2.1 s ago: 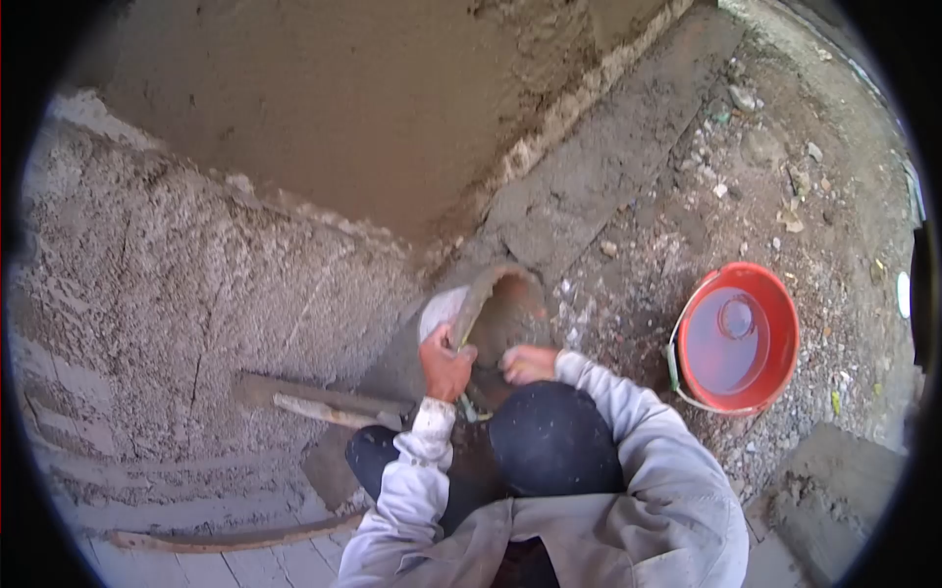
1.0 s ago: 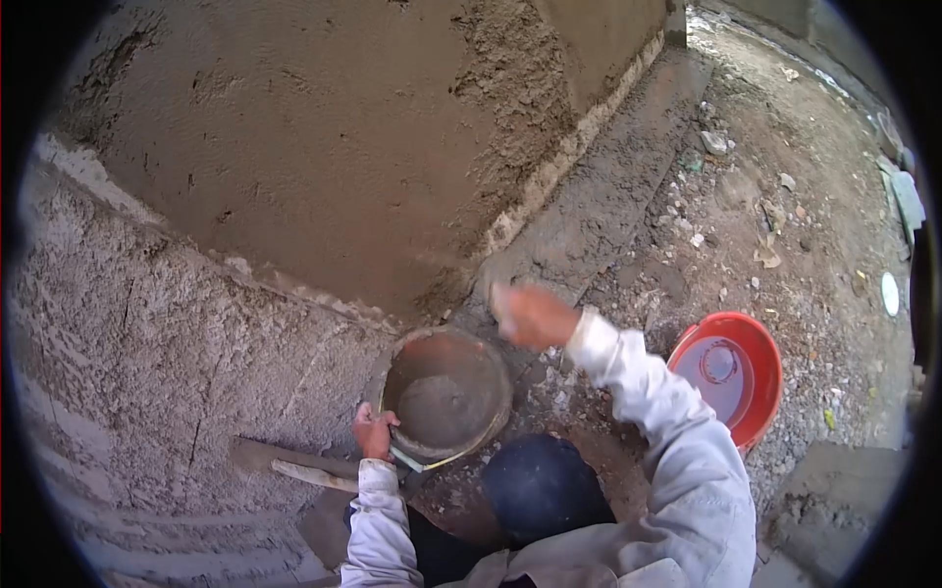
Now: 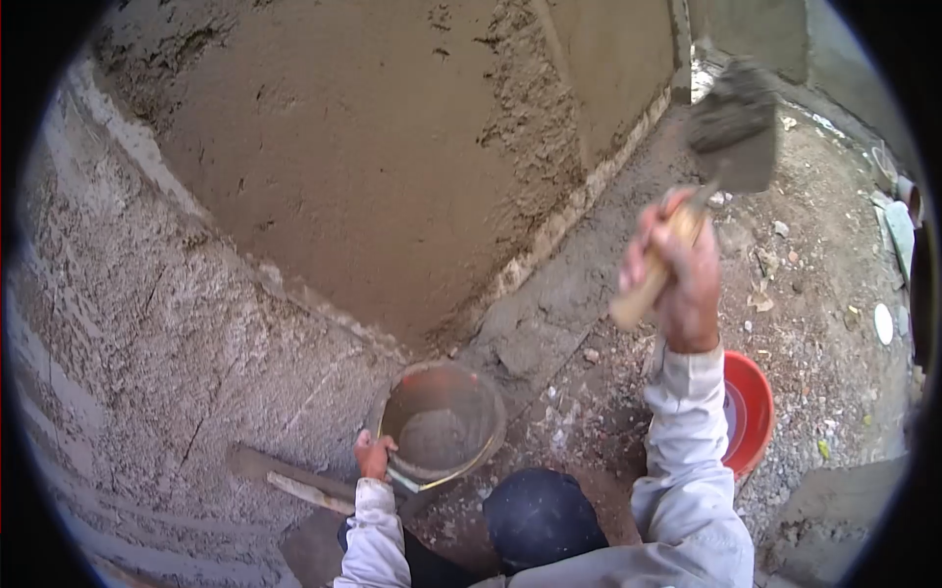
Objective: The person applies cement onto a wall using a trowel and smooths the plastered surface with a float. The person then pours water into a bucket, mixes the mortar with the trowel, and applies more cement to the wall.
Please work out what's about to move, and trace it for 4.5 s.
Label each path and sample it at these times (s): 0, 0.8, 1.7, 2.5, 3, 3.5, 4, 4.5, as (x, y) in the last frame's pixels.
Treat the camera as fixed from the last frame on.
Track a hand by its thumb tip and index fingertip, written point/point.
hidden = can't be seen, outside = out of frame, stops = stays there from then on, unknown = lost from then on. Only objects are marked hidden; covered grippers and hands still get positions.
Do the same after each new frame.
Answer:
mortar-coated bucket: (440, 423) (461, 425) (432, 434) (438, 427) (461, 434) (450, 436) (437, 432) (438, 429)
steel trowel with wooden handle: (704, 194) (475, 414) (492, 385) (432, 164) (490, 434) (473, 463) (625, 272) (433, 264)
left hand: (392, 443)/(379, 440) (425, 432)/(418, 426) (387, 448)/(381, 443) (384, 447)/(378, 447) (453, 447)/(446, 423) (419, 448)/(414, 441) (388, 457)/(375, 462) (386, 451)/(378, 452)
right hand: (662, 225)/(666, 205) (503, 423)/(496, 411) (520, 417)/(507, 409) (444, 218)/(448, 198) (490, 456)/(500, 458) (497, 471)/(488, 473) (569, 305)/(579, 285) (440, 309)/(447, 290)

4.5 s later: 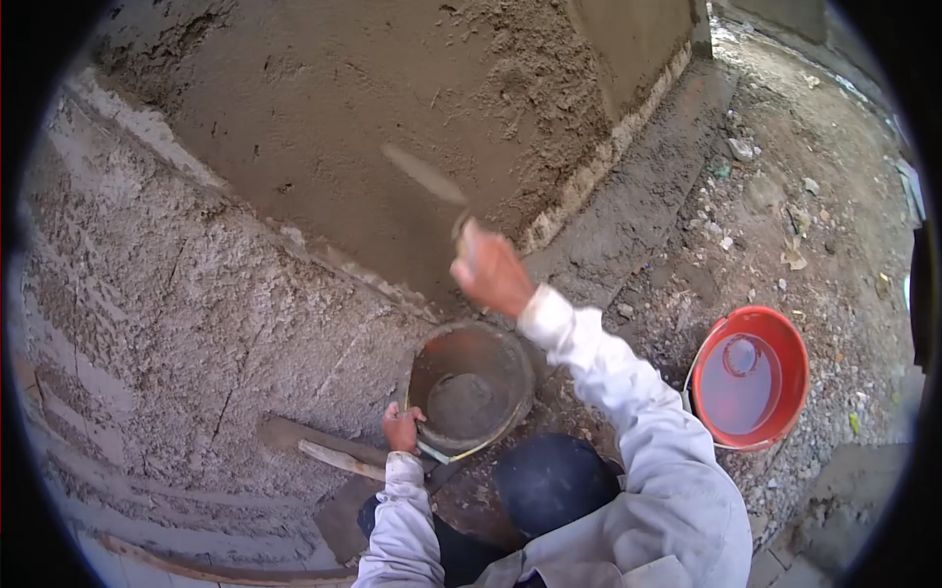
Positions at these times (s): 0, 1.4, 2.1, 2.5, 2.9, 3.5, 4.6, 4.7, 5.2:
mortar-coated bucket: (469, 388) (467, 385) (487, 396) (483, 408) (466, 390) (463, 395) (488, 411) (489, 412) (499, 404)
steel trowel with wooden handle: (456, 213) (692, 106) (516, 377) (501, 432) (516, 330) (576, 12) (502, 400) (504, 388) (531, 419)
left hand: (417, 412)/(408, 413) (417, 409)/(405, 414) (476, 414)/(469, 391) (474, 425)/(468, 405) (422, 407)/(413, 412) (419, 423)/(408, 427) (451, 427)/(449, 402) (454, 427)/(452, 403) (468, 437)/(464, 415)
right hand: (466, 258)/(471, 239) (619, 109)/(642, 103) (517, 398)/(520, 392) (512, 438)/(505, 442) (546, 355)/(530, 350) (541, 13)/(555, 12) (515, 424)/(519, 409) (514, 417)/(520, 397) (538, 428)/(535, 431)

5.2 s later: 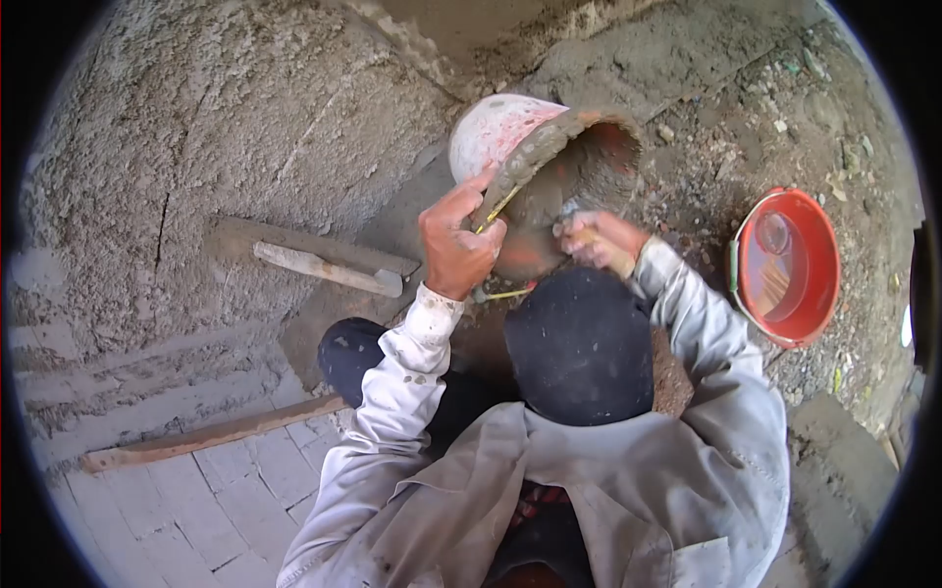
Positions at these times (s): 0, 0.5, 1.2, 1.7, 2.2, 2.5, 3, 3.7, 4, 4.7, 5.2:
mortar-coated bucket: (542, 179) (514, 145) (434, 200) (338, 116) hidden hidden hidden hidden hidden hidden hidden
steel trowel with wooden handle: (564, 215) hidden hidden (462, 41) hidden hidden hidden hidden hidden hidden hidden
left hand: (490, 221)/(488, 188) (431, 168)/(419, 172) (358, 228)/(345, 230) (235, 175)/(249, 123) unknown

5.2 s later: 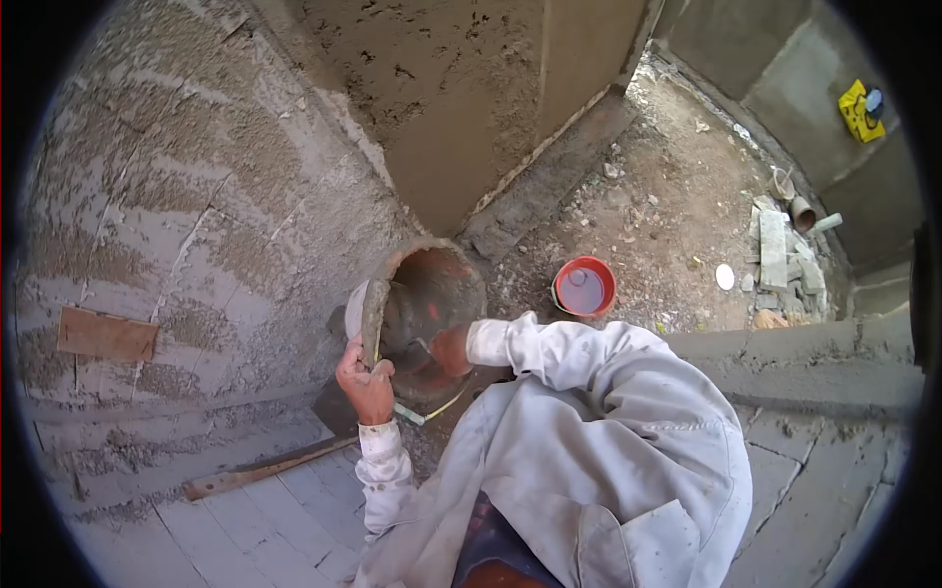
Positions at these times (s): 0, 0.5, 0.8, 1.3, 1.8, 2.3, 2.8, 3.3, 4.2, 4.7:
mortar-coated bucket: (418, 320) (408, 326) (442, 321) (393, 286) (336, 392) (365, 412) (414, 372) (417, 400) (424, 418) (424, 418)
steel trowel with wooden handle: (418, 345) (437, 304) (446, 375) (558, 172) (667, 92) (443, 269) (416, 357) (413, 391) (417, 362) (421, 335)
long rectangular plastering float: (340, 323) (340, 323) (340, 323) (340, 323) (340, 323) (340, 323) (340, 323) (340, 323) (381, 318) (380, 170)
left hand: (387, 367)/(379, 348) (385, 395)/(381, 381) (422, 369)/(414, 358) (362, 299)/(352, 290) (305, 404)/(318, 409) (347, 419)/(351, 418) (392, 389)/(386, 403) (399, 420)/(397, 424) (430, 420)/(423, 420) (366, 298)/(356, 289)
right hand: (447, 374)/(445, 360) (441, 340)/(448, 329) (453, 377)/(453, 386) (584, 191)/(574, 187) (639, 73)/(645, 76) (475, 284)/(475, 286) (443, 356)/(439, 350) (404, 341)/(409, 339) (439, 337)/(440, 322) (419, 210)/(430, 191)

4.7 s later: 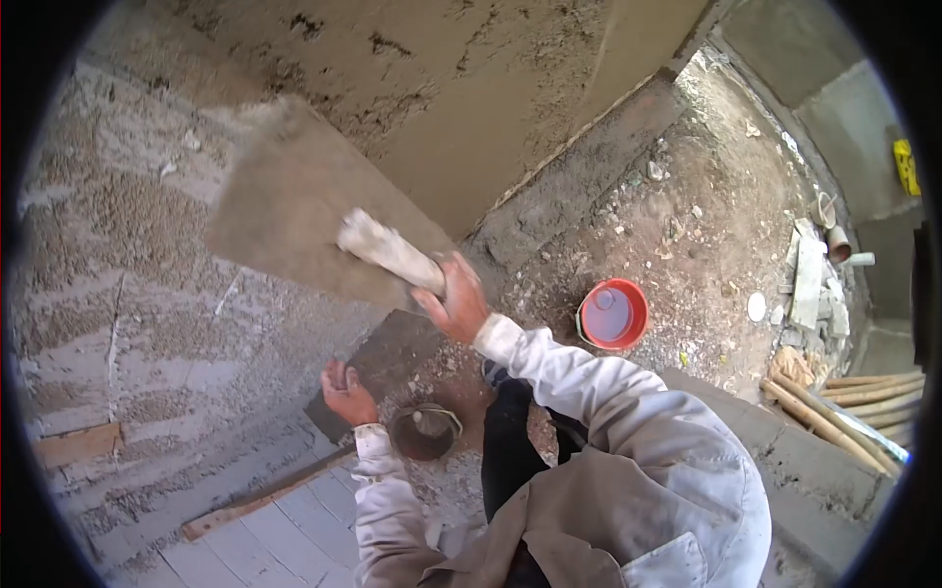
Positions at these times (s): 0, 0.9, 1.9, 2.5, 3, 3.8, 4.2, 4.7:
long rectangular plastering float: (350, 223) (436, 57) (500, 48) outside (517, 56) (488, 64) outside (541, 52)
left hand: (350, 373)/(335, 362) (300, 228)/(272, 227) (309, 222)/(273, 219) (314, 221)/(277, 219) stops
right hand: (415, 293)/(433, 258) (466, 70)/(490, 58) (523, 65)/(535, 56) outside (542, 56)/(551, 51) (518, 75)/(530, 67) outside (565, 46)/(567, 49)

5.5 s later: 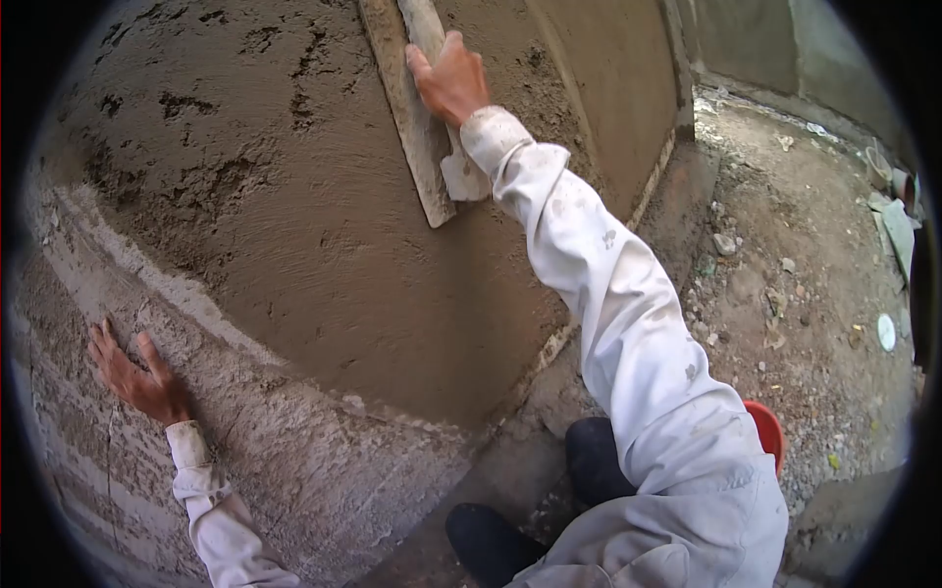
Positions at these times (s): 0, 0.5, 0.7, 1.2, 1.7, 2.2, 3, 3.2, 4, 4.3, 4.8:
long rectangular plastering float: (418, 91) (488, 168) (480, 205) (356, 223) (493, 275) (513, 329) (338, 194) (393, 98) (519, 191) (525, 232) (442, 180)
right hand: (416, 50)/(449, 47) (499, 124)/(508, 139) (482, 182)/(496, 193) (376, 238)/(408, 223) (493, 261)/(506, 259) (509, 328)/(513, 332) (353, 203)/(386, 191) (383, 68)/(416, 67) (531, 161)/(535, 176) (533, 208)/(534, 219) (446, 179)/(468, 178)

